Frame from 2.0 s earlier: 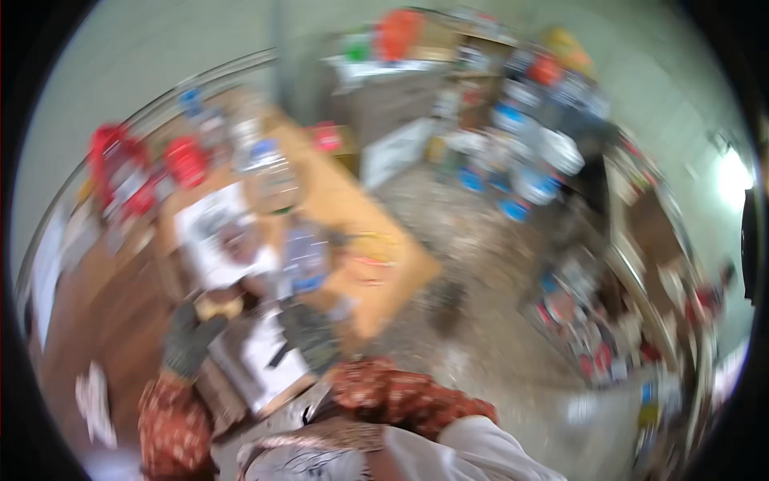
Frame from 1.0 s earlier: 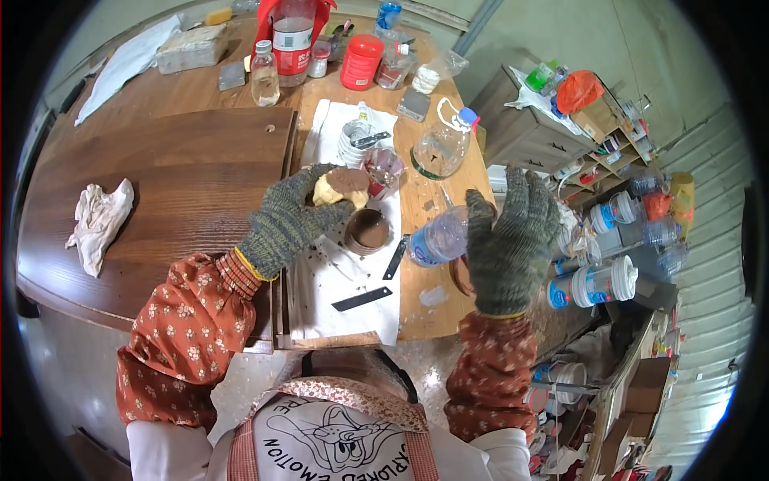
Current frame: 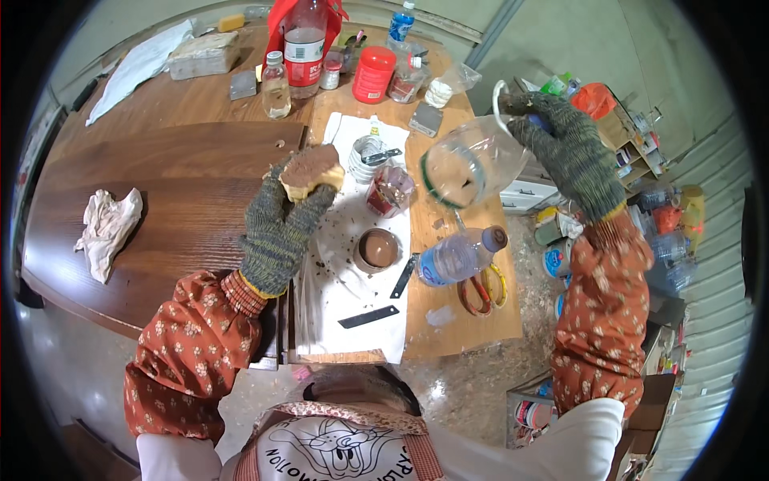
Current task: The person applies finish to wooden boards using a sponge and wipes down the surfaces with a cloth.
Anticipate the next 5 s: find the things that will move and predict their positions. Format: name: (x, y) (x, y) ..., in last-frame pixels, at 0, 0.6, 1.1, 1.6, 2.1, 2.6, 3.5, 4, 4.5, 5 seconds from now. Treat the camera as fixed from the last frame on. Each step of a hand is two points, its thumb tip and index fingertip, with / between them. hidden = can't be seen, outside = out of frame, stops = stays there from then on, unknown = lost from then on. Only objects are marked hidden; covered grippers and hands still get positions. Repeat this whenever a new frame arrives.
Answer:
yellow sponge with brown stain: (311, 171) (305, 160) (395, 205) (390, 176) (391, 199) (316, 235) (206, 195) (161, 199) (129, 204) (95, 200)
crumpled white cloth: (108, 228) (108, 228) (108, 228) (108, 228) (203, 224) (116, 258) (51, 250) (41, 233) (31, 225) (44, 214)
clear plastic jug with blue cap and white handle: (475, 161) (385, 251) (381, 232) (378, 215) (378, 215) (378, 215) hidden hidden hidden hidden
left hand: (330, 197)/(317, 164) (318, 182)/(311, 148) (396, 244)/(380, 175) (201, 180)/(176, 130) (278, 252)/(267, 212) (163, 269)/(141, 235) (93, 262)/(81, 231) (49, 246)/(42, 226) (42, 228)/(41, 217) (47, 243)/(50, 230)
right hand: (517, 123)/(514, 106) (401, 250)/(397, 218) (400, 254)/(414, 201) (425, 196)/(390, 169) (413, 200)/(372, 187) (284, 275)/(290, 249) (207, 190)/(205, 176) (216, 200)/(225, 204) (125, 207)/(131, 189) (90, 196)/(98, 182)

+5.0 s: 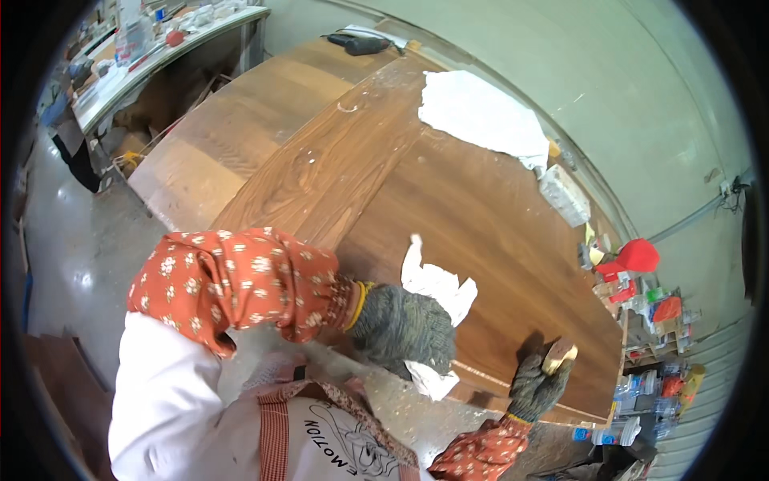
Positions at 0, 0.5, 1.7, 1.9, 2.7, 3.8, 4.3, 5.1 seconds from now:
yellow sponge with brown stain: (559, 356) (560, 354) (564, 354) (561, 350) (588, 408) (541, 460) outside outside
crumpled white cloth: (435, 307) (434, 155) (316, 272) (308, 264) (220, 226) (287, 220) (375, 396) (351, 450)
brown wooden board: (487, 265) (487, 265) (487, 265) (487, 265) (450, 294) (430, 294) (441, 302) (423, 294)
left hand: (433, 367)/(453, 350) (434, 168)/(435, 157) (334, 305)/(333, 267) (305, 281)/(304, 255) (229, 228)/(221, 207) (296, 216)/(287, 197) (380, 423)/(404, 419) (347, 456)/(362, 449)
right hand: (571, 359)/(568, 342) (571, 363)/(569, 343) (573, 360)/(576, 345) (572, 360)/(569, 342) (585, 412)/(586, 404) (542, 465)/(545, 447) outside outside/(495, 475)

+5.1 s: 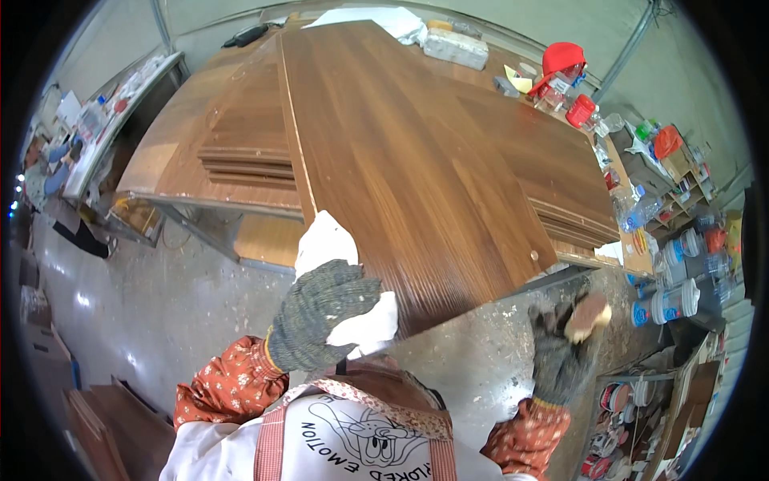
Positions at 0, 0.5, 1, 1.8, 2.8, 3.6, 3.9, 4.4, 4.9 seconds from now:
yellow sponge with brown stain: (588, 317) (576, 236) (472, 165) (258, 43) (274, 83) (455, 318) (525, 403) (555, 320) (536, 339)
crumpled white cloth: (342, 283) (342, 319) (299, 276) (191, 186) (197, 195) (191, 205) (255, 173) (382, 183) (271, 85)
brown wooden board: (402, 162) (394, 150) (449, 155) stops
left hand: (359, 332)/(373, 302) (382, 324)/(351, 288) (323, 286)/(302, 256) (195, 198)/(182, 183) (198, 205)/(191, 188) (187, 195)/(184, 189) (258, 188)/(241, 154) (386, 246)/(417, 262) (268, 108)/(287, 100)
right hand: (602, 331)/(590, 298) (596, 249)/(580, 228) (475, 181)/(480, 137) (254, 49)/(260, 33) (278, 86)/(274, 74) (456, 344)/(463, 301) (515, 420)/(541, 399) (559, 333)/(575, 314) (534, 342)/(556, 332)

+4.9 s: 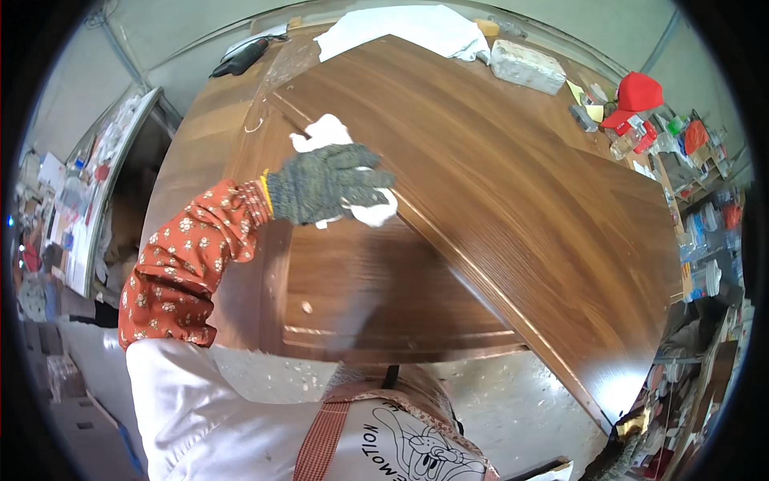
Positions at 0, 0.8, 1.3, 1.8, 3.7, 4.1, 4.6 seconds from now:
yellow sponge with brown stain: (632, 423) (610, 396) (610, 435) (616, 465) (678, 411) (674, 373) (668, 374)
crumpled white cloth: (342, 168) (347, 112) (243, 73) (349, 121) (627, 402) (593, 443) (596, 390)
brown wooden board: (505, 198) (505, 198) (505, 198) (523, 251) (621, 284) stops
left hand: (346, 206)/(381, 197) (359, 135)/(375, 119) (251, 63)/(254, 62) (347, 130)/(349, 110) (628, 440)/(639, 413) (587, 449)/(600, 437) (570, 420)/(598, 387)
right hand: (633, 430)/(643, 414) (620, 409)/(623, 390) (610, 443)/(604, 439) (611, 476)/(619, 464) (676, 422)/(680, 406) (682, 381)/(681, 366) (664, 385)/(674, 372)

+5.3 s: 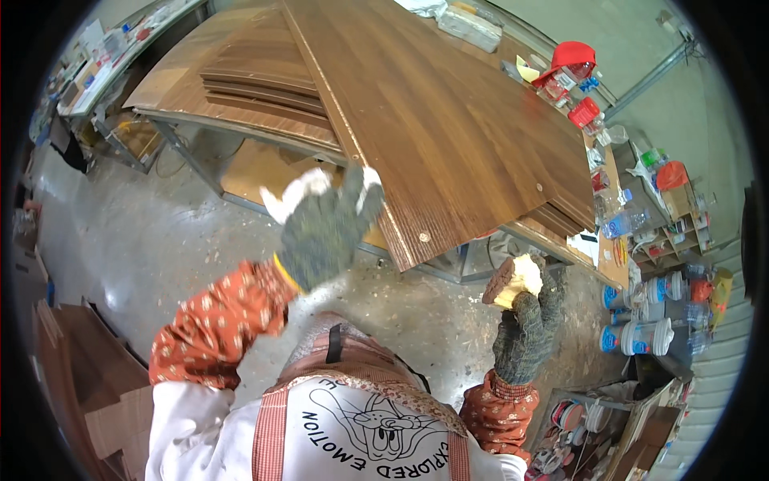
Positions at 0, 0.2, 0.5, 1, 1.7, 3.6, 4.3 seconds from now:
yellow sponge with brown stain: (512, 281) (513, 281) (542, 260) (576, 243) (456, 249) (421, 3) (493, 89)
crumpled white cloth: (310, 192) (349, 274) (342, 269) (413, 277) (368, 273) (206, 231) (180, 158)
brown wooden board: (427, 114) (427, 114) (427, 114) (418, 115) (335, 124) (278, 89) (277, 82)
left hand: (345, 226)/(378, 192) (378, 325)/(410, 316) (357, 284)/(354, 248) (381, 235)/(385, 227) (336, 246)/(328, 227) (169, 213)/(193, 202) (168, 131)/(177, 128)
right hand: (520, 301)/(535, 271) (523, 298)/(536, 270) (546, 277)/(558, 256) (582, 255)/(587, 237) (462, 266)/(459, 225) (425, 1)/(431, 5) (502, 85)/(493, 81)

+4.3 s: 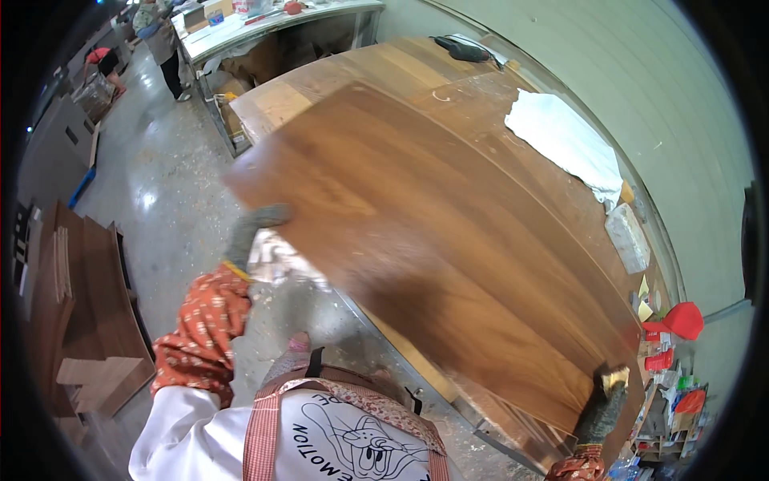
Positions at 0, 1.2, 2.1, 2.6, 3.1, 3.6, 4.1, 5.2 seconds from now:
yellow sponge with brown stain: (614, 379) (404, 315) (459, 371) (274, 173) (433, 298) (561, 391) (570, 381) (576, 395)
crumpled white cloth: (281, 259) (246, 247) (232, 257) (217, 256) (220, 151) (402, 286) (251, 138) (279, 145)
brown wooden board: (445, 247) (475, 238) stops
left hand: (276, 212)/(289, 209) (245, 229)/(262, 221) (219, 232)/(233, 220) (212, 246)/(224, 234) (224, 160)/(218, 126) (439, 354)/(479, 339) (241, 148)/(248, 120) (300, 173)/(285, 131)
right hand: (622, 385)/(619, 368) (393, 326)/(422, 304) (450, 375)/(489, 368) (279, 181)/(285, 161) (287, 211)/(295, 192) (569, 400)/(578, 386) (575, 393)/(586, 380) (586, 404)/(585, 386)

